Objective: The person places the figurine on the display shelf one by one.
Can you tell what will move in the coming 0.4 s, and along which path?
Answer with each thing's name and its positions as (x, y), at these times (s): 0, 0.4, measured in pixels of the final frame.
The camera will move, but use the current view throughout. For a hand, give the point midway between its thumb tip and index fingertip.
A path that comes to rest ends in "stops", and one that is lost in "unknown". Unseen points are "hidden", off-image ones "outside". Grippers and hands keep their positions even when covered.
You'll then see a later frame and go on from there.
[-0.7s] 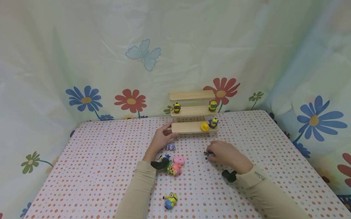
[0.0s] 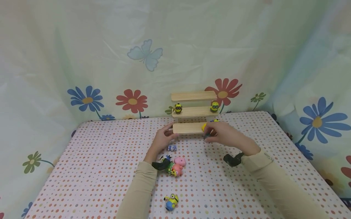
dark-hooded white figurine: (207, 136) (216, 90)
right hand: (213, 138) (222, 90)

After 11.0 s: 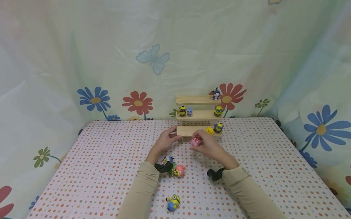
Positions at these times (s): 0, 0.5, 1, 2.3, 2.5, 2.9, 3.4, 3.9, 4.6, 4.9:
pink pig figurine: (195, 142) (201, 128) (200, 113) (198, 113) stops
pink-haired figurine in green: (179, 170) (179, 170) (179, 170) (179, 170) (179, 170) (179, 170) (179, 170) (179, 170) (183, 165) (188, 162)
right hand: (198, 143) (207, 123) (205, 112) (204, 114) (204, 114) (205, 113) (202, 130) (183, 167) (191, 165) (196, 163)

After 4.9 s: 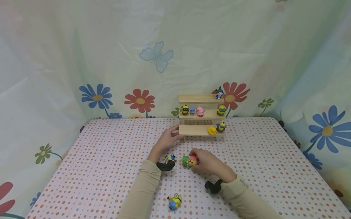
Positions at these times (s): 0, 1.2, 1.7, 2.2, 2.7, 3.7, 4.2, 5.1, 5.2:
pink-haired figurine in green: (190, 161) (201, 154) (202, 156) (201, 155) (201, 155) (201, 151) (200, 148) (198, 134) (197, 132)
right hand: (198, 163) (209, 152) (208, 155) (207, 154) (207, 154) (208, 150) (207, 147) (206, 134) (205, 131)

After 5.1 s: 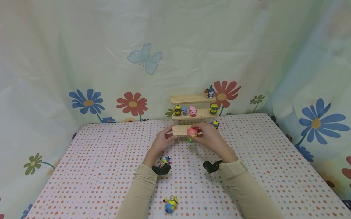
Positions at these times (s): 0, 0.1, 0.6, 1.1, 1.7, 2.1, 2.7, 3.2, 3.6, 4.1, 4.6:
pink-haired figurine in green: (192, 134) (191, 132) (187, 128) (183, 127) (180, 126) stops
right hand: (199, 133) (198, 131) (194, 127) (191, 125) (187, 124) (186, 125) (185, 124) (184, 124) (185, 124) (184, 129) (174, 155)

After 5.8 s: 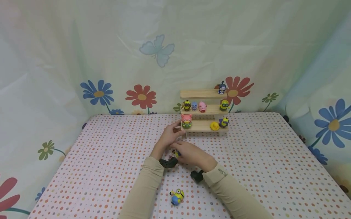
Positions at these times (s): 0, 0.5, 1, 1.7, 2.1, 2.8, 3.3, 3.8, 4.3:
white, yellow and blue figurine: (175, 154) (182, 151) (184, 150) (187, 148) (190, 146) (191, 148) stops
right hand: (181, 153) (187, 153) (190, 153) (193, 151) (196, 150) (197, 149) (198, 148) stops

